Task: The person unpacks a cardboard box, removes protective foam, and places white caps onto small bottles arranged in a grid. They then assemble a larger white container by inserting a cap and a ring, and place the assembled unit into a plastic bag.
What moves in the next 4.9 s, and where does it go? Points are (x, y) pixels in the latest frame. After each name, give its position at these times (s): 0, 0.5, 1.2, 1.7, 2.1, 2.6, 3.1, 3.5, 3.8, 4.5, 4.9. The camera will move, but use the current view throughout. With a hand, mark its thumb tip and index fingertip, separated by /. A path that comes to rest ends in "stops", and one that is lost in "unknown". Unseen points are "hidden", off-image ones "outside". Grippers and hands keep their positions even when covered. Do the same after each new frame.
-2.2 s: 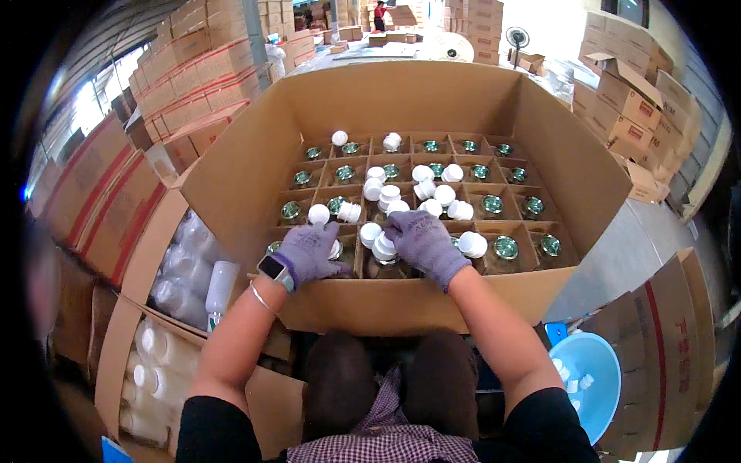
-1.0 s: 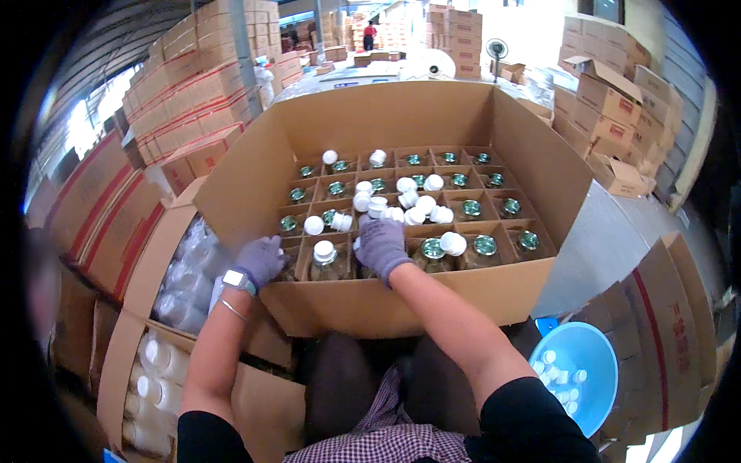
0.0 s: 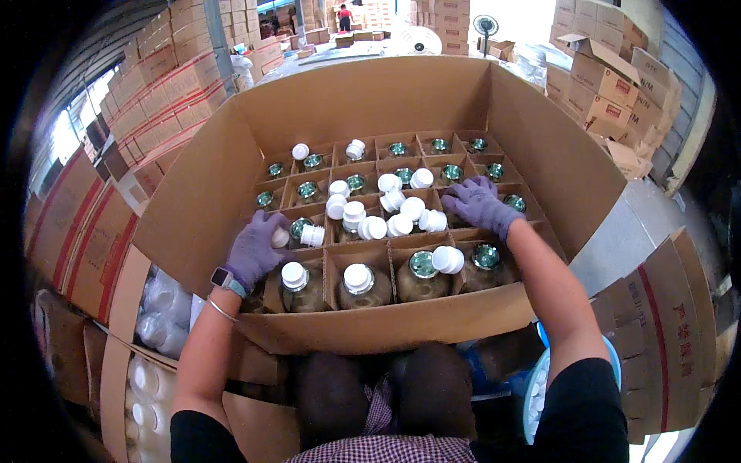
white bottle cap: (279, 237) (267, 235) (249, 232) stops
white bottle cap: (313, 235) (313, 235) (304, 226) (297, 221) (302, 232) stops
white bottle cap: (339, 190) (339, 190) (339, 190) (339, 190) (339, 190) (336, 189) (310, 177) (304, 183) (309, 191) stops
white bottle cap: (301, 152) (301, 152) (301, 152) (301, 152) (301, 152) (301, 152) (301, 152) (301, 152) (301, 152) (300, 153) (279, 167)
white bottle cap: (389, 183) (389, 183) (389, 183) (389, 183) (389, 183) (389, 183) (357, 167) (353, 175) (350, 181) stops
white bottle cap: (421, 178) (421, 178) (421, 178) (415, 180) (402, 164) hidden hidden hidden hidden hidden hidden
white bottle cap: (433, 221) (429, 221) (466, 204) stops
left hand: (284, 248)/(280, 226) (265, 239)/(251, 221) (329, 230)/(320, 197) (308, 233)/(295, 210) (311, 247)/(303, 220) (345, 196)/(333, 187) (319, 187)/(309, 167) (315, 189)/(300, 184) (324, 202)/(306, 187) (295, 154)/(287, 144) (284, 172)/(272, 156)
right hand: (445, 212)/(447, 198) (427, 234)/(412, 199) (435, 168)/(448, 164) (409, 192)/(409, 176) (391, 170)/(401, 153) (389, 183)/(381, 174) (359, 186)/(350, 160) (340, 190)/(341, 178) (335, 162)/(347, 157) (353, 168)/(350, 157) (325, 165)/(320, 150)

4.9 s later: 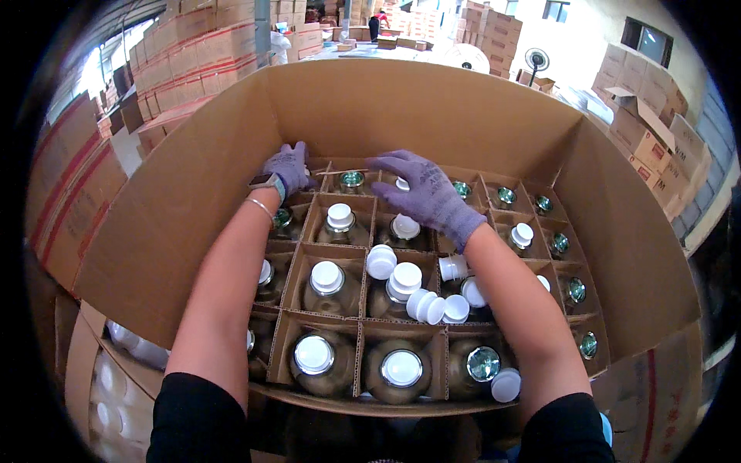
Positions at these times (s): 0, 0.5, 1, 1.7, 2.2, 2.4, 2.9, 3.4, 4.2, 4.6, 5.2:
white bottle cap: (381, 262) (381, 264) (374, 182) (342, 178) (349, 175) stops
white bottle cap: (405, 279) (405, 279) (405, 279) (405, 279) (407, 287) (354, 215) hidden hidden hidden hidden hidden
white bottle cap: (426, 307) (426, 307) (426, 307) (426, 307) (426, 307) (428, 306) (416, 296) (404, 285) stops
white bottle cap: (453, 267) (453, 267) (453, 267) (453, 267) (453, 267) (453, 267) (453, 267) (448, 264) (463, 186) stops
left hand: (311, 179)/(299, 154) (317, 172)/(312, 166) (316, 182)/(312, 164) (310, 179)/(304, 164) (401, 300)/(415, 267) (354, 226)/(350, 196) (286, 226)/(287, 202) (302, 230)/(297, 199) (311, 225)/(310, 196) stops
right hand: (375, 194)/(371, 169) (378, 274)/(386, 248) (361, 180)/(358, 174) (324, 186)/(342, 152) (421, 199)/(427, 194) (421, 300)/(428, 279) (369, 298)/(383, 273) (447, 271)/(439, 241) (453, 185)/(466, 174) (479, 303)/(470, 265) (446, 301)/(447, 277)

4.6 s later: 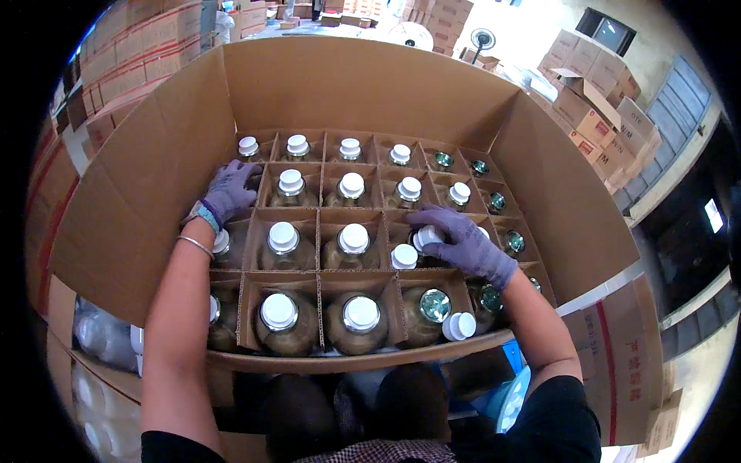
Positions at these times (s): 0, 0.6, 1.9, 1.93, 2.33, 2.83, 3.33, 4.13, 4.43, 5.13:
white bottle cap: (404, 257) (398, 258) hidden hidden (444, 156) stops
white bottle cap: (459, 326) (459, 326) (459, 326) (459, 326) (462, 325) (419, 327) (427, 311) hidden hidden (428, 294)
left hand: (259, 195)/(256, 170) (259, 194)/(253, 170) (252, 189)/(258, 167) (250, 189)/(257, 167) (248, 187)/(254, 165) (248, 185)/(254, 166) (256, 176)/(255, 167) (246, 187)/(248, 163) (230, 157)/(231, 140) (350, 390)/(356, 359)
right hand: (424, 252)/(413, 218) (393, 253)/(392, 233) (429, 154)/(438, 136) (430, 155)/(441, 133) (460, 332)/(476, 310) (430, 335)/(434, 295) (435, 307)/(431, 292) (387, 299)/(408, 274) (401, 316)/(422, 279) (492, 406)/(502, 372)

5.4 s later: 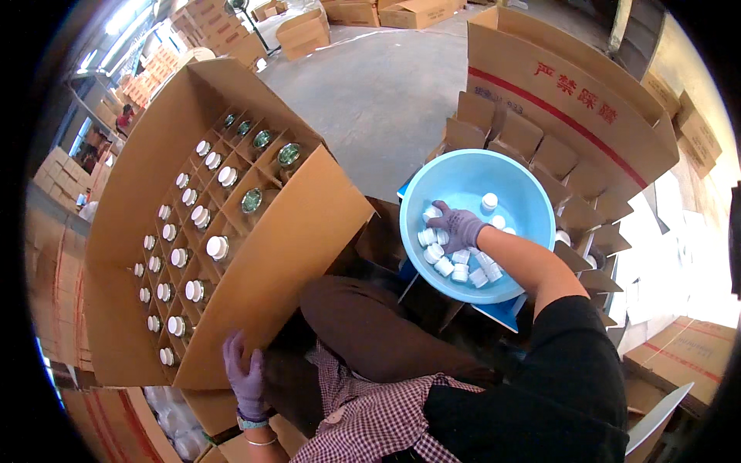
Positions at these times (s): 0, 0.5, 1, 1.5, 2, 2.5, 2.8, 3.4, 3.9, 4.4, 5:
white bottle cap: hidden (345, 213) (240, 184) (275, 193) hidden hidden hidden (251, 198) stops
white bottle cap: hidden (367, 257) (273, 155) (288, 149) stops
white bottle cap: hidden hidden hidden hidden (286, 142) (317, 140) (283, 149) (262, 136) stops
white bottle cap: hidden hidden hidden hidden hidden hidden hidden hidden hidden (260, 101) (255, 119)
left hand: (255, 354)/(242, 335) (280, 307)/(263, 280) (242, 191)/(234, 181) (276, 211)/(267, 183) (278, 149)/(275, 140) (304, 147)/(302, 132) (307, 158)/(308, 148) (236, 211)/(228, 196) (167, 241)/(165, 232) (161, 245)/(158, 238) (159, 250)/(158, 241)
right hand: (446, 252)/(426, 227) (367, 269)/(340, 237) (268, 179)/(262, 149) (281, 168)/(287, 130) (295, 153)/(284, 124) (325, 154)/(330, 119) (301, 154)/(296, 120) (265, 137)/(270, 127) (283, 138)/(278, 120) (252, 114)/(257, 96) (247, 127)/(248, 105)

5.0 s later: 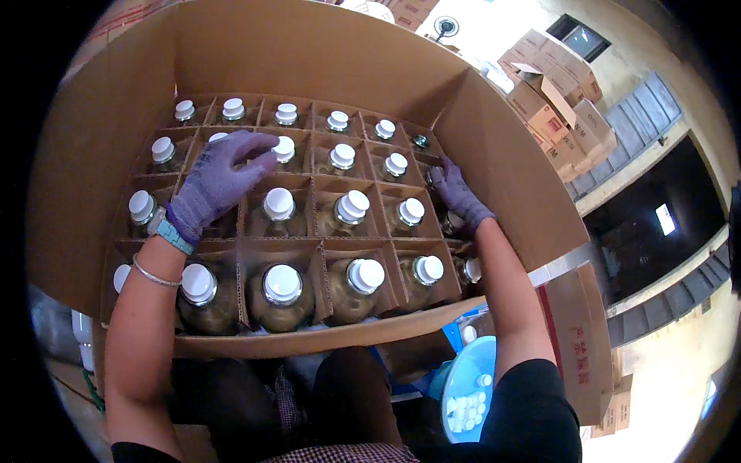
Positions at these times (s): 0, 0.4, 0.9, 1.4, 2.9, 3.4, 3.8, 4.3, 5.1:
white bottle cap: hidden hidden hidden (490, 353) (426, 145) stops
light blue plastic basin: (472, 391) (472, 391) (472, 391) (472, 391) (472, 391) (462, 373) (499, 389) outside hidden
left hand: (274, 162)/(277, 144) (266, 160)/(272, 144) (232, 136)/(243, 125) (240, 157)/(246, 146) (195, 98)/(203, 86) (384, 238)/(398, 216) (389, 297)/(402, 280) (417, 351)/(431, 342) (263, 379)/(269, 366)
right hand: (432, 173)/(444, 155) (433, 175)/(452, 155) (500, 346)/(501, 338) (481, 356)/(491, 346) (439, 378)/(467, 349) (484, 424)/(475, 425) (509, 457)/(504, 447) outside (490, 408)/(490, 403)

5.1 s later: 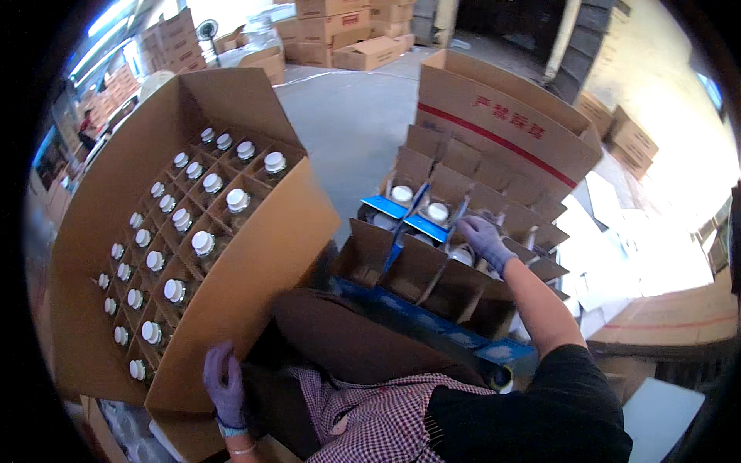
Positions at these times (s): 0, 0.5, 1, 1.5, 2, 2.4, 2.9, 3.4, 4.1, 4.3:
white thermos jug with handle: hidden hidden (169, 450) (169, 450) (169, 438) (184, 442) hidden (242, 424) (268, 414) (251, 393)
white base ring: hidden hidden hidden hidden hidden hidden hidden outside (236, 456) (191, 431)
left hand: (231, 360)/(229, 348) outside outside outside (164, 428)/(154, 427) (176, 424)/(165, 420) unknown
right hand: (465, 231)/(465, 227) (414, 213)/(420, 211) (403, 174)/(401, 171) (356, 239)/(353, 229) (325, 274)/(308, 258) (346, 271)/(334, 255) (286, 285)/(268, 269) (236, 334)/(226, 332) (294, 364)/(278, 342) (335, 378)/(294, 334)

